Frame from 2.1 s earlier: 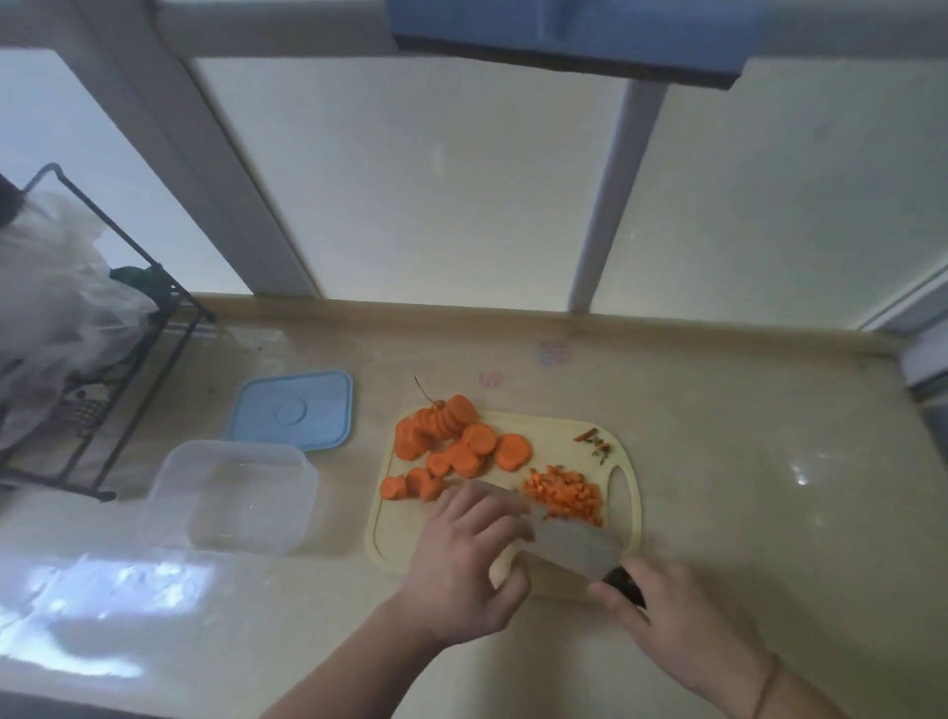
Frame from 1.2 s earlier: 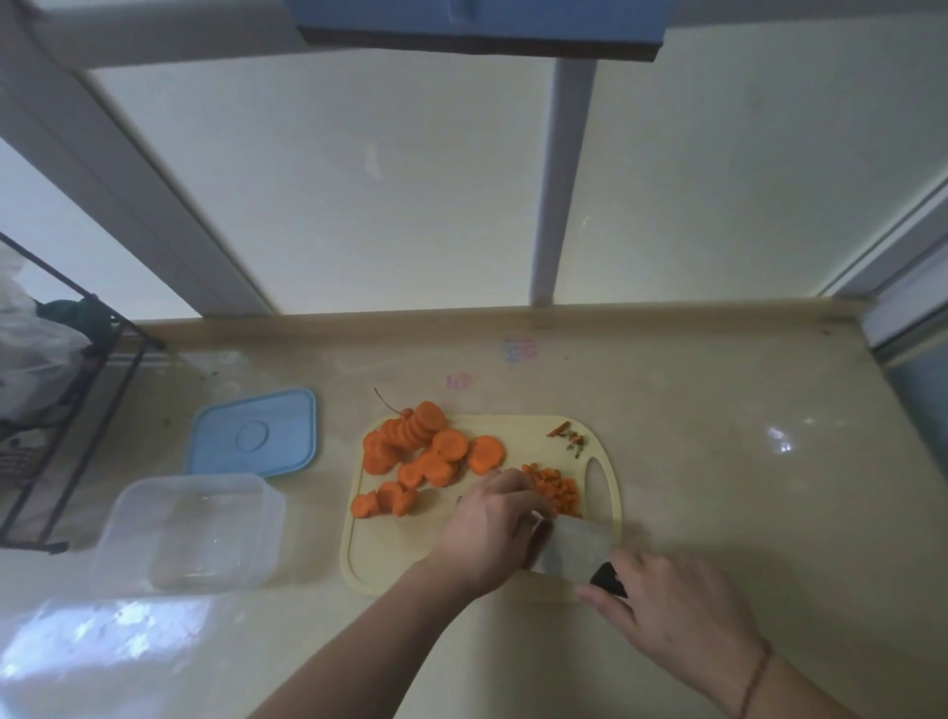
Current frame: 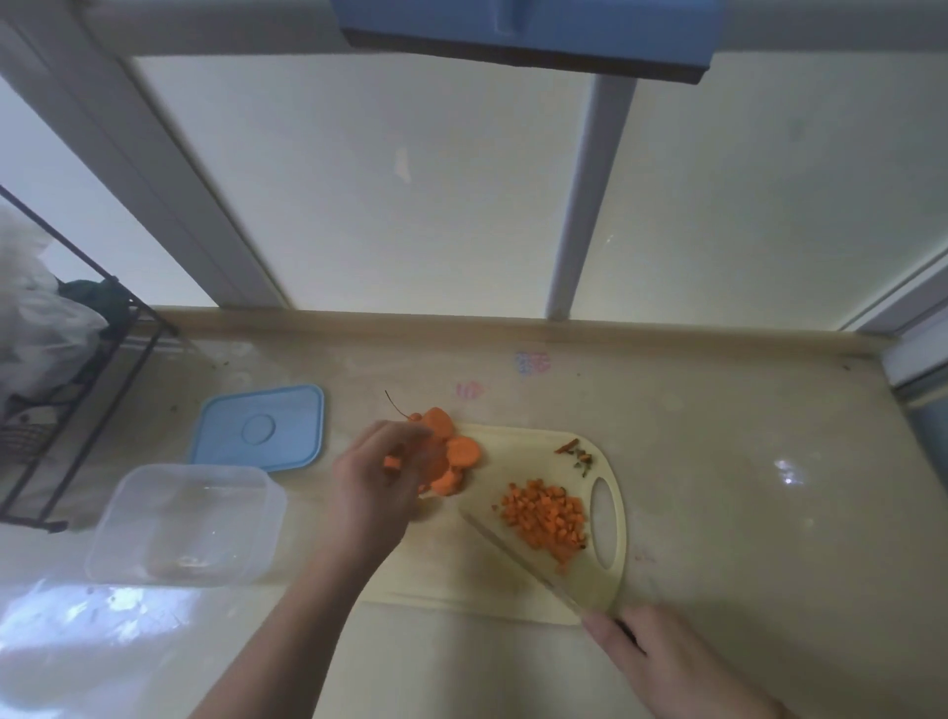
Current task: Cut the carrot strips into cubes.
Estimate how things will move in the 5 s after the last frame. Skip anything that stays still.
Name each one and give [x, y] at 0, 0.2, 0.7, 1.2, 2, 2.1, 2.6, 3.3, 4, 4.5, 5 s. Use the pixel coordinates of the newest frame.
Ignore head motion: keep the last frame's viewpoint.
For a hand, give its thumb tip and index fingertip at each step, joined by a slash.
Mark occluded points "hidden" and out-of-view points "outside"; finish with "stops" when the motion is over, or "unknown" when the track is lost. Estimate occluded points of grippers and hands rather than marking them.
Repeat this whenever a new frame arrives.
cleaver with black handle: [536, 571] [538, 569] [557, 510] [549, 545] [549, 579] [551, 577] [527, 555] [533, 581] [526, 573] [512, 565] [516, 571]
stack of round carrot slices: [428, 458] [440, 529] [479, 566] [508, 572] [503, 559] [503, 558] [503, 566] [503, 556] [506, 558] [506, 557] [512, 549]
left hand: [429, 451]/[433, 439] [437, 519]/[447, 505] [489, 586]/[484, 537] [517, 576]/[500, 545] [518, 578]/[510, 563] [518, 578]/[510, 563] [511, 581]/[504, 570] [511, 582]/[506, 563] [513, 580]/[509, 567] [511, 580]/[507, 567] [505, 584]/[501, 573]
right hand: [578, 602]/[599, 657] [576, 590]/[624, 641] [601, 526]/[634, 576] [597, 586]/[645, 632] [616, 608]/[648, 639] [619, 600]/[651, 633] [587, 584]/[632, 623] [599, 613]/[633, 649] [593, 607]/[633, 642] [565, 592]/[613, 638] [575, 603]/[630, 643]

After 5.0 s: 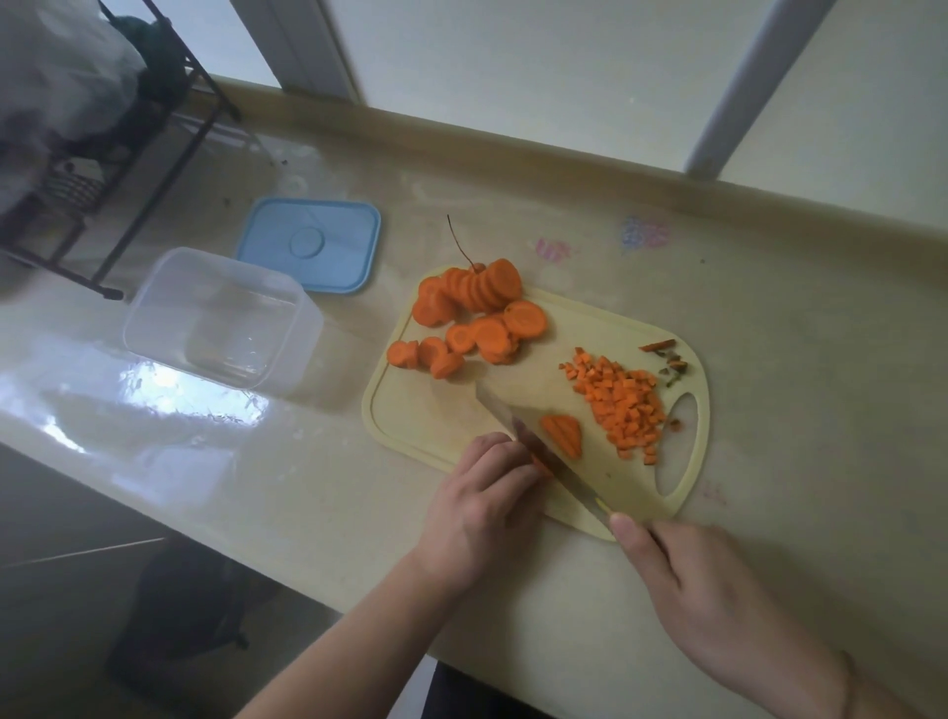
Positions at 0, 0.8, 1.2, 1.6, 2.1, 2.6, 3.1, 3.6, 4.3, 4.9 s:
cleaver with black handle: [555, 465] [555, 448] [551, 472] [535, 458] [538, 463] [512, 444] [552, 461] [558, 461] [642, 442] [652, 453]
left hand: [537, 475]/[536, 463] [537, 476]/[537, 465] [523, 477]/[531, 464] [518, 480]/[531, 466] [512, 486]/[523, 469] [517, 489]/[529, 466] [519, 485]/[529, 463] [536, 483]/[548, 466] [533, 471]/[543, 445] [551, 473]/[558, 429]
right hand: [622, 523]/[673, 583] [614, 488]/[657, 558] [622, 534]/[666, 589] [594, 510]/[634, 572] [606, 518]/[655, 583] [574, 495]/[609, 559] [615, 526]/[659, 587] [620, 519]/[666, 583] [713, 519]/[728, 585] [727, 530]/[732, 602]

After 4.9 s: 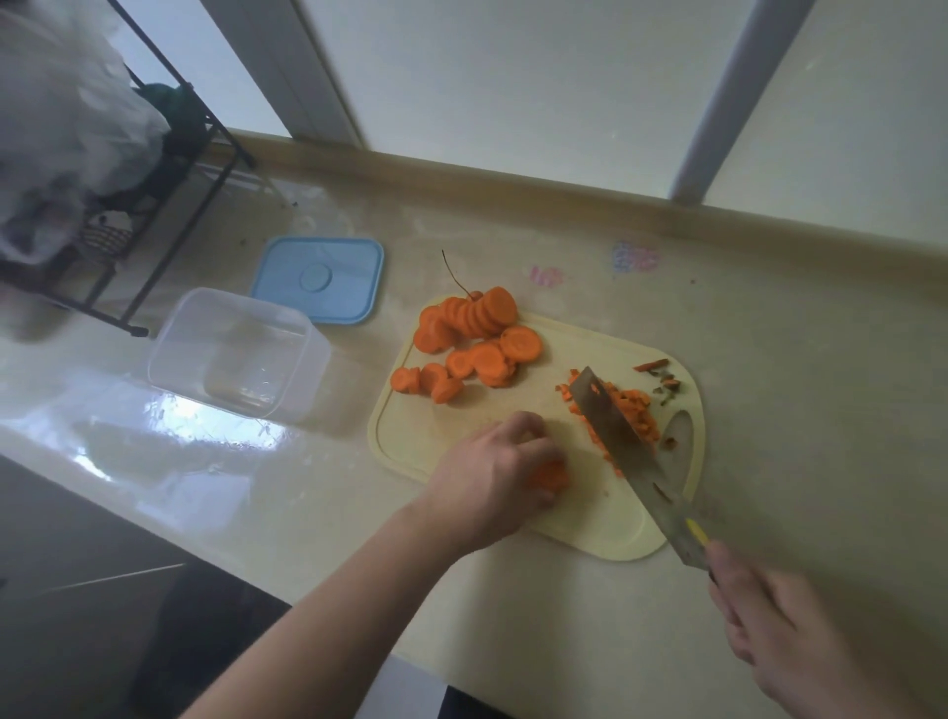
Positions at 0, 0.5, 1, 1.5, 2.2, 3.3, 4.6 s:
cleaver with black handle: [643, 471] [572, 483] [576, 476] [582, 490] [572, 496] [584, 472] [561, 500]
left hand: [550, 493]/[556, 450] [570, 492]/[543, 458] [562, 492]/[556, 479] [558, 492]/[560, 473] [549, 494]/[552, 477] [547, 495]/[544, 482] [541, 496]/[537, 488]
right hand: [713, 547]/[729, 620] [629, 547]/[641, 596] [639, 534]/[670, 586] [653, 540]/[660, 589] [651, 559]/[666, 609] [648, 540]/[690, 604] [646, 575]/[661, 612]

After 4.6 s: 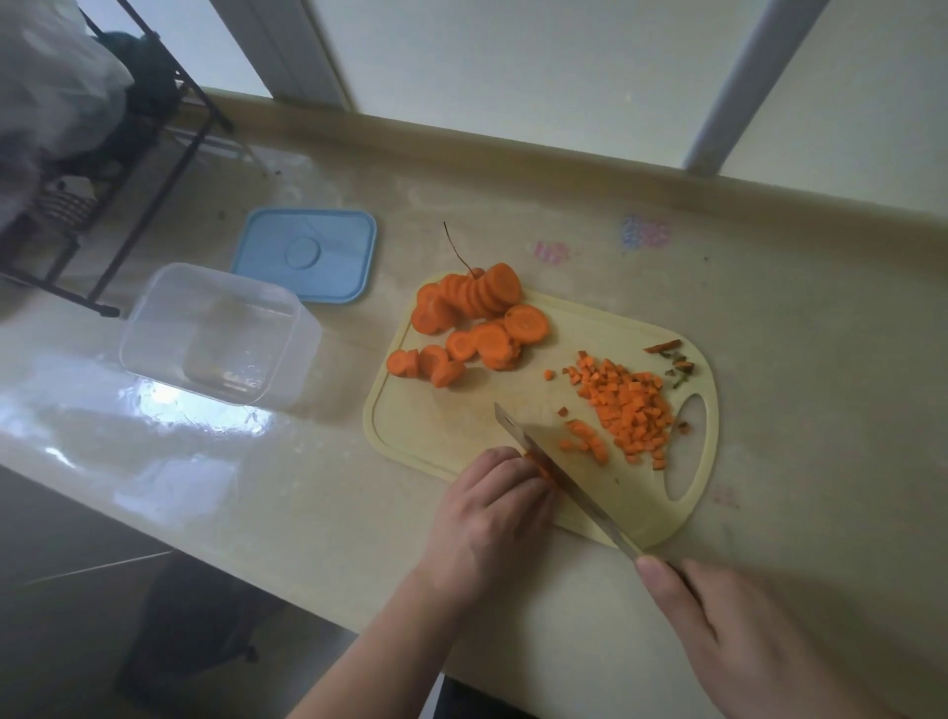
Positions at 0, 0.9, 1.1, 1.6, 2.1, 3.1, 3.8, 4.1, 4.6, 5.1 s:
cleaver with black handle: [575, 489] [568, 477] [564, 495] [545, 481] [570, 464] [608, 440] [643, 478] [643, 496] [629, 503] [643, 498]
left hand: [549, 484]/[544, 475] [540, 492]/[540, 475] [531, 492]/[536, 475] [539, 489]/[540, 475] [526, 490]/[526, 481] [499, 480]/[504, 471] [653, 487]/[625, 461] [616, 449]/[613, 425] [581, 391]/[574, 376] [589, 428]/[591, 432]
right hand: [674, 571]/[678, 604] [657, 556]/[663, 584] [665, 577]/[678, 614] [622, 555]/[632, 589] [657, 536]/[654, 561] [687, 482]/[725, 559] [652, 534]/[716, 542] [659, 539]/[717, 549] [706, 555]/[754, 568] [698, 547]/[754, 557]

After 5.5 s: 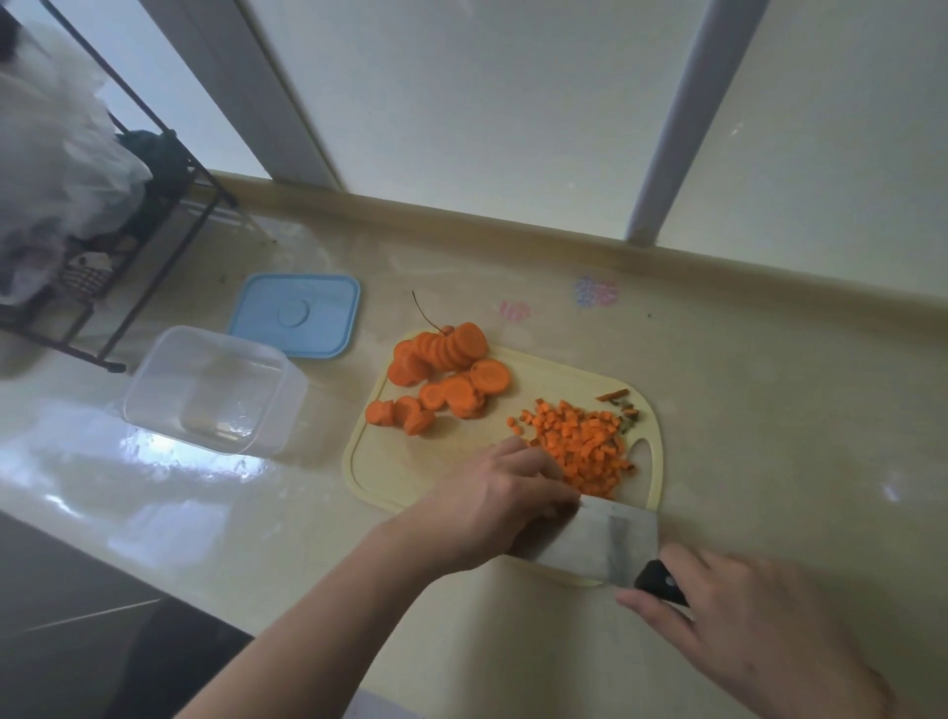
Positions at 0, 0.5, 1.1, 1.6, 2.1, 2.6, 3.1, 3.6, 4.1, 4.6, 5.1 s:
cleaver with black handle: [592, 540] [589, 550] [588, 542] [595, 517] [565, 501] [565, 495] [590, 494] [633, 487] [543, 497] [563, 478] [541, 513]
stack of round carrot slices: [490, 377] [490, 377] [490, 377] [490, 377] [490, 377] [490, 377] [490, 377] [484, 429] [477, 486] [492, 498] [508, 483]
left hand: [556, 495]/[574, 496] [533, 517]/[547, 515] [532, 501]/[545, 501] [517, 480]/[535, 474] [370, 377]/[382, 366] [368, 362]/[373, 342] [379, 342]/[384, 323] [499, 375]/[498, 372] [484, 491]/[476, 468] [502, 518]/[492, 477] [509, 507]/[512, 492]
right hand: [627, 578]/[684, 590] [622, 586]/[687, 597] [615, 587]/[683, 590] [630, 570]/[695, 579] [618, 538]/[671, 563] [616, 531]/[674, 558] [642, 535]/[698, 570] [707, 545]/[695, 536] [589, 561]/[621, 621] [602, 515]/[641, 598] [603, 566]/[602, 589]

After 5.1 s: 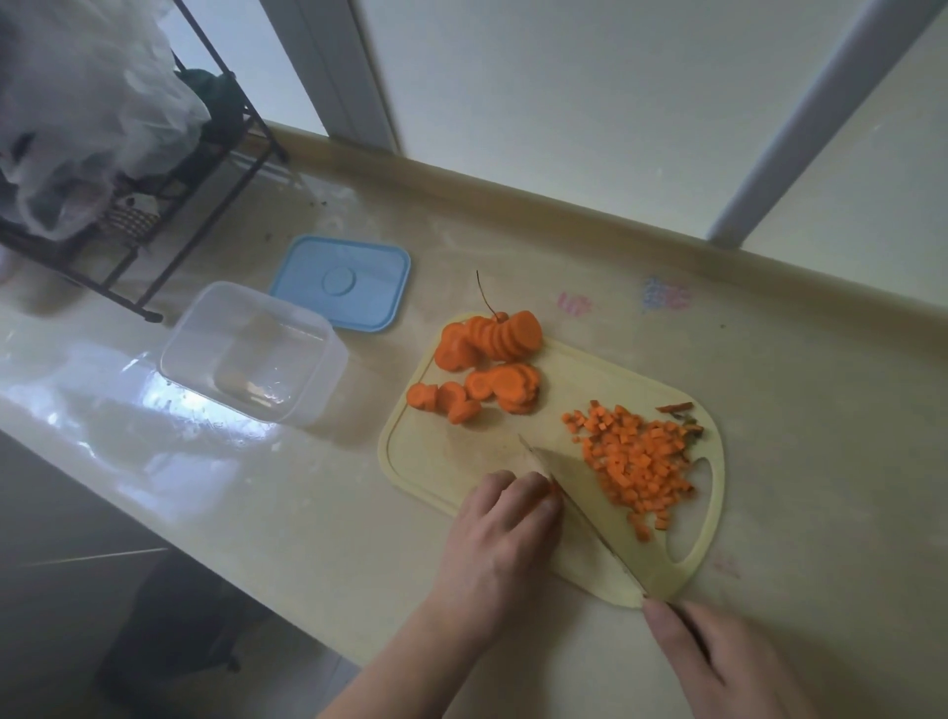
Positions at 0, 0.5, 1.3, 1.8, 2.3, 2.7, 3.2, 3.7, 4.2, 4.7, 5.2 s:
cleaver with black handle: [592, 526] [596, 538] [577, 525] [565, 506] [571, 533] [559, 517] [566, 516] [570, 547] [558, 520] [560, 546] [546, 515]
left hand: [553, 513]/[557, 498] [552, 517]/[556, 504] [539, 521]/[549, 503] [543, 524]/[550, 505] [529, 528]/[543, 510] [529, 532]/[543, 508] [526, 532]/[542, 515] [524, 533]/[540, 516] [518, 532]/[535, 513] stops
right hand: [671, 599]/[649, 615] [665, 598]/[664, 644] [665, 610]/[651, 627] [642, 566]/[641, 611] [671, 625]/[643, 633] [638, 584]/[646, 624] [644, 592]/[657, 639] [670, 648]/[643, 637] [638, 599]/[646, 635] [660, 649]/[631, 641] [619, 583]/[636, 636]

